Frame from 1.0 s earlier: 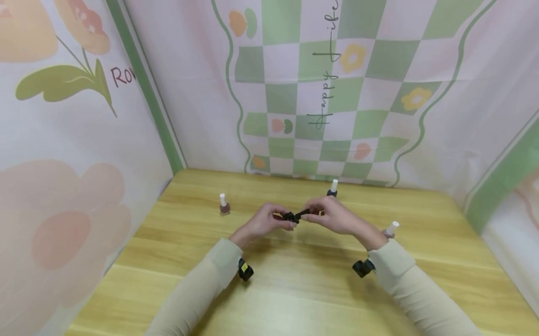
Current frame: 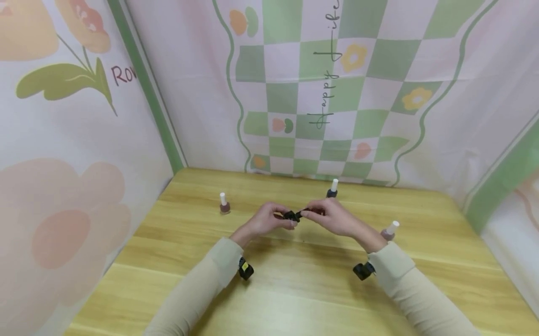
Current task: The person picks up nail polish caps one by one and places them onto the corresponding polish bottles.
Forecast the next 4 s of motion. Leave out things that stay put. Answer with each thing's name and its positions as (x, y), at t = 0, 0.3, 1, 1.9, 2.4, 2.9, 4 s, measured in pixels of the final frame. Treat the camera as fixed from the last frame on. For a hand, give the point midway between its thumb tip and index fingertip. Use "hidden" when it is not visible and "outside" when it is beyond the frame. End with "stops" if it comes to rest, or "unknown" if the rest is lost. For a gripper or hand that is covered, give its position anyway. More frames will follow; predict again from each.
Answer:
black nail polish bottle: (291, 217) (290, 217) (291, 216) (286, 196) (280, 188) stops
black nail polish cap: (302, 213) (302, 213) (303, 210) (289, 188) (284, 179) (278, 180) (278, 182)
left hand: (307, 223) (306, 223) (308, 221) (299, 199) (292, 189) (288, 188) (287, 191)
right hand: (315, 215) (314, 214) (319, 207) (301, 188) (295, 179) (291, 179) (290, 182)

